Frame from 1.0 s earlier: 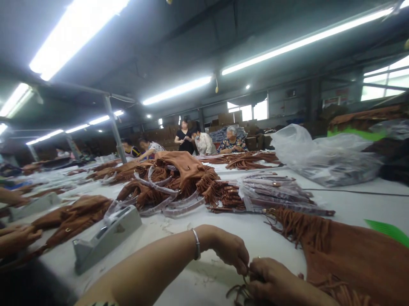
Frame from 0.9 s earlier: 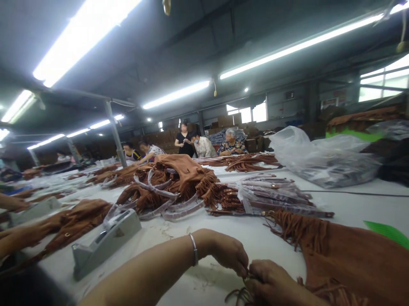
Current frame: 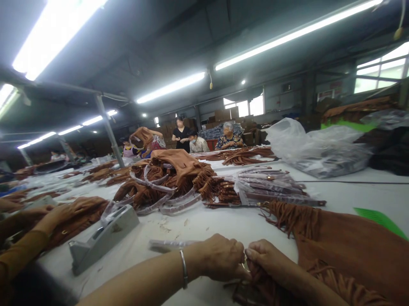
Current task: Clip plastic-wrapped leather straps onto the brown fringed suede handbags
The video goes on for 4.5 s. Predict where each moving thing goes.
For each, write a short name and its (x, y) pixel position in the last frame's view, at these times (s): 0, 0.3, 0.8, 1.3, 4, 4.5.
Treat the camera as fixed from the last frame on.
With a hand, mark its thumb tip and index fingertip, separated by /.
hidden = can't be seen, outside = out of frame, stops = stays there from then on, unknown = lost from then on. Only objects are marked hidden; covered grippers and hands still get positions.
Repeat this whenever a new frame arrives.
brown fringed suede handbag: (342, 259) (328, 241) (334, 245) (343, 274) outside (333, 274)
plastic-wrapped leather strap: (179, 247) (182, 250) (189, 245) (190, 251) (231, 231) (215, 218)
left hand: (252, 281)/(238, 258) (252, 275)/(239, 257) (252, 275)/(238, 256) (250, 268)/(240, 256) unknown
right hand: (243, 252)/(251, 266) (243, 247)/(252, 261) (243, 247)/(253, 263) (244, 247)/(255, 262) (272, 240)/(281, 260) (251, 243)/(254, 261)

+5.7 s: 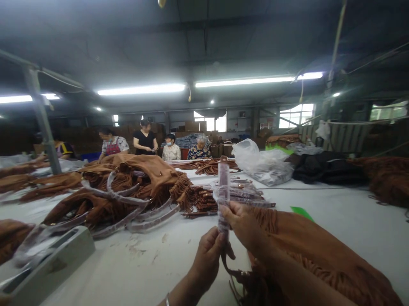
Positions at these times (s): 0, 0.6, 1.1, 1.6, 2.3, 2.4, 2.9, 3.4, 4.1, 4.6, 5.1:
brown fringed suede handbag: (310, 259) (310, 259) (310, 259) (310, 259) (310, 259) (310, 259) (310, 259) (310, 259) (278, 255) (279, 264) (278, 269)
plastic-wrapped leather strap: (224, 212) (194, 250) (182, 256) (186, 258) (186, 273) (186, 278) (187, 289) outside outside stops
left hand: (226, 232)/(229, 244) (176, 201)/(182, 202) (167, 204)/(170, 205) (168, 207)/(169, 209) (175, 206)/(175, 213) (179, 208)/(179, 216) (205, 232)/(202, 216) (211, 238)/(208, 244) (209, 241)/(207, 247) stops
right hand: (221, 205)/(224, 216) (200, 262)/(202, 267) (199, 275)/(201, 255) (199, 281)/(198, 273) (230, 280)/(219, 273) (213, 244)/(207, 243) (205, 215)/(201, 218) (241, 203)/(241, 207) (244, 214)/(239, 216) (244, 213)/(242, 210) unknown

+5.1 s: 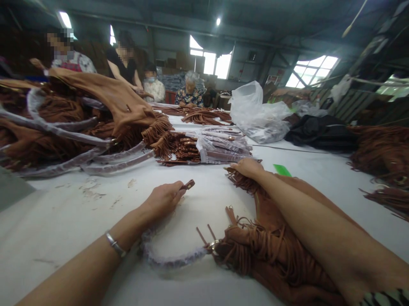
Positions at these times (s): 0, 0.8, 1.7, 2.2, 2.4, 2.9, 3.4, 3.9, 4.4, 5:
brown fringed suede handbag: (271, 243) (271, 265) (292, 283) (289, 270) (285, 258) (282, 257) (280, 258) (281, 258) (279, 257) (280, 260)
plastic-wrapped leather strap: (148, 258) (163, 281) (179, 268) (174, 268) (173, 264) (166, 273) (165, 276) (169, 277) (169, 279) (166, 286)
left hand: (184, 191)/(182, 195) (193, 188)/(186, 192) (199, 188)/(197, 193) (200, 189)/(193, 198) (200, 191)/(192, 200) (200, 195)/(191, 204) (202, 198)/(193, 204) (200, 196)/(191, 204) (199, 194)/(190, 203) (194, 196)/(189, 202)

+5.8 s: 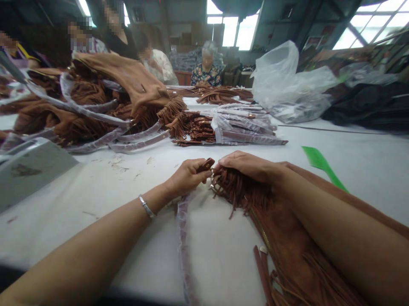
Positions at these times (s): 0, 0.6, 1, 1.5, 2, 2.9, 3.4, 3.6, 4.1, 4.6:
plastic-wrapped leather strap: (185, 241) (188, 232) (189, 231) (182, 237) (181, 238) (179, 240) (179, 243) (177, 243) (168, 245) (176, 236)
left hand: (213, 174)/(209, 177) (214, 172)/(208, 175) (215, 169)/(209, 173) (209, 169)/(204, 177) (209, 170)/(203, 177) (208, 175)/(198, 182) (209, 178)/(197, 185) (209, 179)/(197, 186) (205, 185)/(198, 189) (213, 177)/(211, 182)
right hand: (216, 168)/(217, 176) (216, 167)/(215, 180) (216, 168)/(215, 178) (212, 175)/(214, 184) (211, 176)/(211, 186) (208, 180)/(217, 186) (209, 183)/(218, 187) (210, 182)/(218, 186) (208, 181)/(216, 187) (217, 162)/(218, 177)

